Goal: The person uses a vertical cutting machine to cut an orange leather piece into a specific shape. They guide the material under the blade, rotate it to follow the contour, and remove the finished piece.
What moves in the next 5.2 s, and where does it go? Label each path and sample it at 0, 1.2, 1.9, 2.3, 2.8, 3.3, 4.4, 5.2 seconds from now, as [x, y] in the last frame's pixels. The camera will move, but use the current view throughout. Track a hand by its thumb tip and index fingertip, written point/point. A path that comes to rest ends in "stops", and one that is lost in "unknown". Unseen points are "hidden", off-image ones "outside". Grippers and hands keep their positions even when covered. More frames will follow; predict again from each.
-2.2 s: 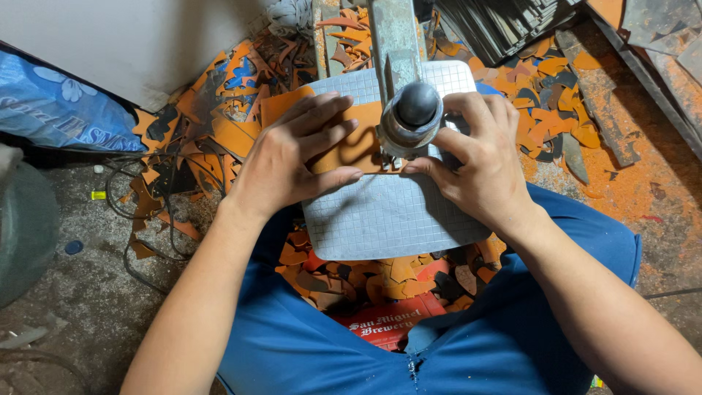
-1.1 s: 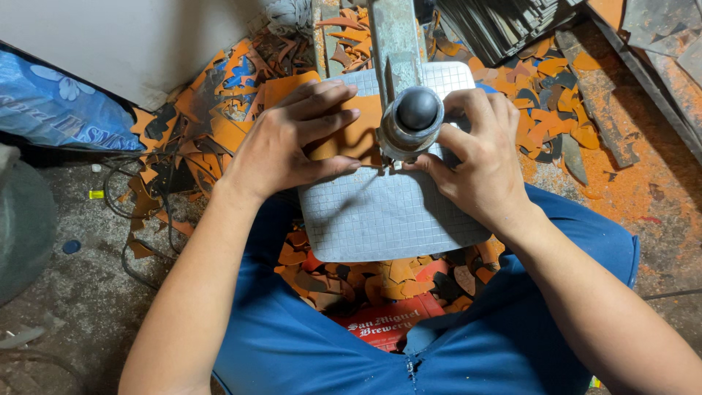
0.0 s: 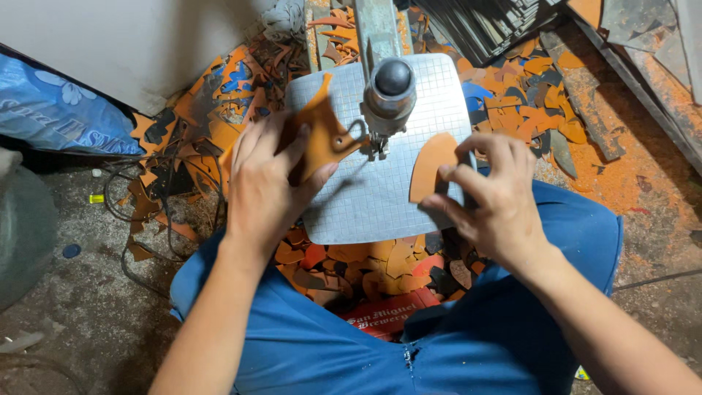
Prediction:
orange leather sheet: [315, 136] [362, 238] [379, 251] [368, 227] [335, 185] [329, 147] [322, 135] [324, 132]
left hand: [329, 172]/[305, 134] [381, 266]/[352, 221] [413, 320]/[362, 246] [330, 282]/[352, 230] [340, 242]/[333, 188] [328, 191]/[324, 143] [324, 183]/[322, 133] [326, 182]/[324, 133]
right hand: [427, 204]/[446, 172] [451, 226]/[454, 196] [417, 277]/[406, 241] [406, 268]/[401, 239] [417, 188]/[415, 177] [403, 167]/[416, 160] [395, 166]/[406, 159] [397, 159]/[410, 153]

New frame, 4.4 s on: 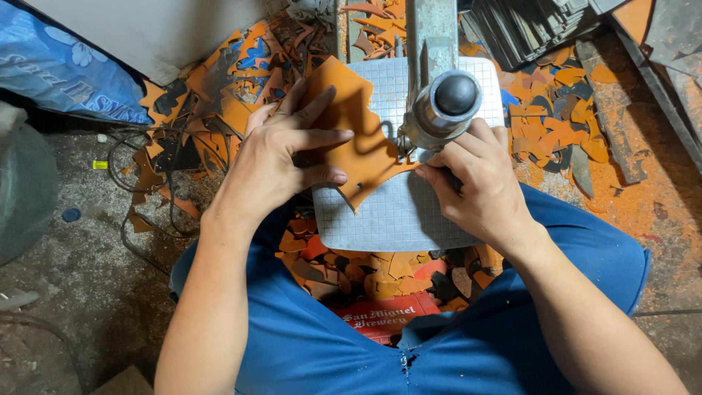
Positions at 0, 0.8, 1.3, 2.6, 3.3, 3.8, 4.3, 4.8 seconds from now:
orange leather sheet: [349, 134] [350, 131] [350, 137] [342, 155] [346, 159] [348, 167] [383, 234] [399, 230]
left hand: [345, 184]/[348, 132] [346, 183]/[350, 132] [348, 185]/[346, 141] [363, 194]/[346, 157] [372, 197]/[350, 162] [365, 211]/[347, 180] [398, 289]/[392, 255] [394, 313]/[397, 244]
right hand: [421, 174]/[434, 169] [423, 167]/[439, 163] [431, 160]/[432, 150] [432, 146]/[427, 132] [439, 136]/[428, 126] [504, 129]/[527, 121] [441, 257]/[440, 211] [451, 241]/[447, 199]

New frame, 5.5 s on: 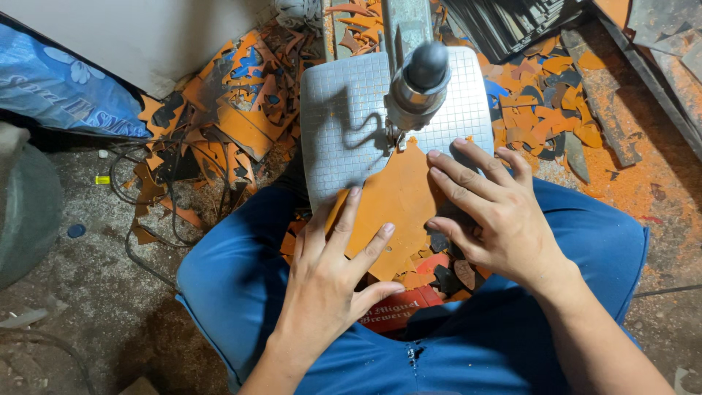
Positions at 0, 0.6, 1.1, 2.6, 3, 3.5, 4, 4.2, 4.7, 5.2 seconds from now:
orange leather sheet: [391, 208] [392, 206] [392, 203] [396, 199] [397, 199] [395, 198] [396, 197] [396, 196] stops
left hand: [399, 292]/[389, 228] [398, 290]/[389, 225] [398, 289]/[390, 223] [410, 284]/[401, 209] [411, 283]/[402, 208] [410, 280]/[402, 207] [411, 279]/[404, 205] [413, 278]/[404, 204] [411, 276]/[405, 201] [406, 271]/[403, 197]
right hand: [433, 222]/[433, 173] [431, 220]/[432, 174] [430, 218]/[432, 170] [437, 209]/[435, 159] [437, 208]/[433, 159] [438, 206]/[434, 157] [438, 204]/[434, 155] [437, 203]/[434, 154] [436, 202]/[434, 152] [433, 199]/[433, 151]

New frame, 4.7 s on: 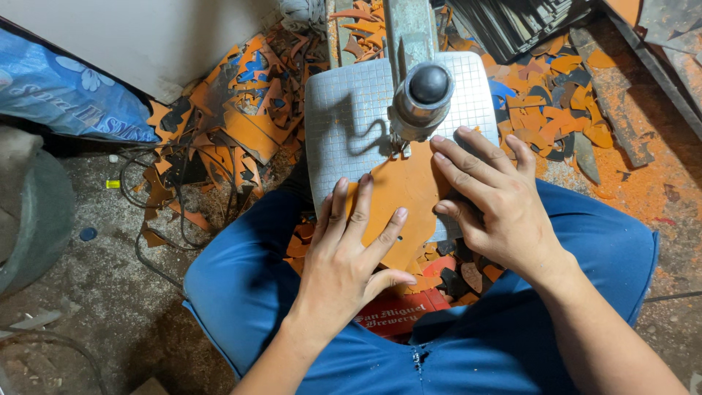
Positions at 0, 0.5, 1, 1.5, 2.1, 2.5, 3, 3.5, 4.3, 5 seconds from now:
orange leather sheet: [395, 201] [393, 199] [393, 196] [391, 193] [391, 190] [391, 187] [391, 186] [391, 184] [390, 180] [389, 177]
left hand: [414, 284]/[406, 208] [408, 279]/[405, 205] [405, 275]/[403, 202] [401, 272]/[400, 201] [397, 270]/[399, 196] [395, 269]/[398, 193] [396, 266]/[398, 191] [397, 265]/[397, 189] [395, 262]/[398, 185] [393, 258]/[398, 182]
right hand: [438, 209]/[435, 159] [435, 206]/[434, 158] [433, 205]/[434, 156] [434, 202]/[435, 154] [431, 202]/[434, 153] [428, 202]/[435, 153] [428, 200]/[436, 151] [427, 198]/[434, 149] [428, 194]/[434, 148] [427, 191]/[434, 145]

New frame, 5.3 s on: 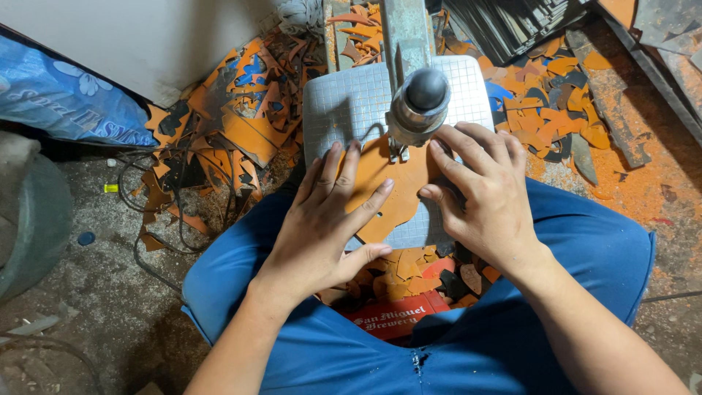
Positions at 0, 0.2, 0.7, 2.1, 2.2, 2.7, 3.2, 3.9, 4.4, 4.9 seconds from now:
orange leather sheet: [384, 178] [383, 176] [381, 173] [378, 170] [377, 170] [375, 166] [372, 162] [370, 157] [368, 151] [365, 146]
left hand: [388, 253]/[392, 183] [386, 243]/[391, 179] [385, 232]/[391, 172] [384, 223]/[392, 166] [384, 222]/[392, 165] [381, 215]/[389, 166] [376, 210]/[384, 170] [370, 195]/[376, 163] [367, 197]/[377, 156] [362, 197]/[379, 149]
right hand: [423, 192]/[431, 146] [424, 192]/[432, 147] [422, 191]/[432, 147] [430, 176]/[434, 151] [430, 175]/[434, 152] [430, 173]/[434, 149] [428, 173]/[436, 148] [426, 171]/[436, 143] stops

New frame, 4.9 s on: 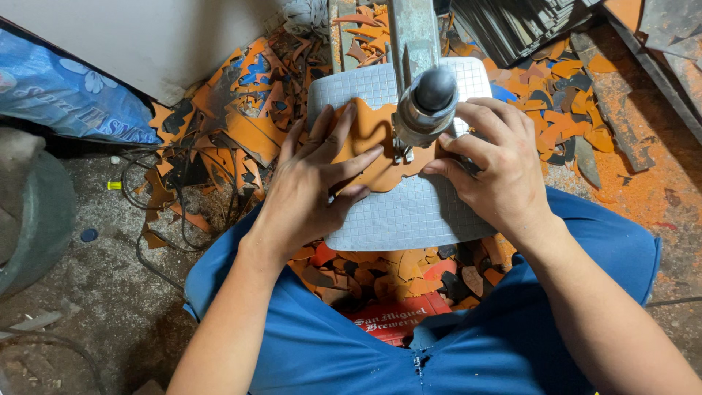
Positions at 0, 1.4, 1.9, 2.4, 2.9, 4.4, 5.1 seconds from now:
orange leather sheet: [369, 146] [366, 135] [365, 132] [363, 127] [363, 124] [371, 112] [351, 110]
leaf-shaped orange leather piece: hidden hidden hidden hidden hidden [435, 147] [454, 159]
left hand: [365, 198]/[384, 150] [363, 182]/[367, 135] [361, 174]/[363, 135] [359, 170]/[359, 131] [360, 166]/[358, 128] [355, 147]/[360, 109] [342, 161]/[334, 129]
right hand: [428, 168]/[445, 143] [426, 170]/[453, 143] [426, 170]/[452, 144] [440, 169]/[449, 143] [435, 169]/[449, 141] [434, 169]/[454, 155] [453, 193]/[473, 177]

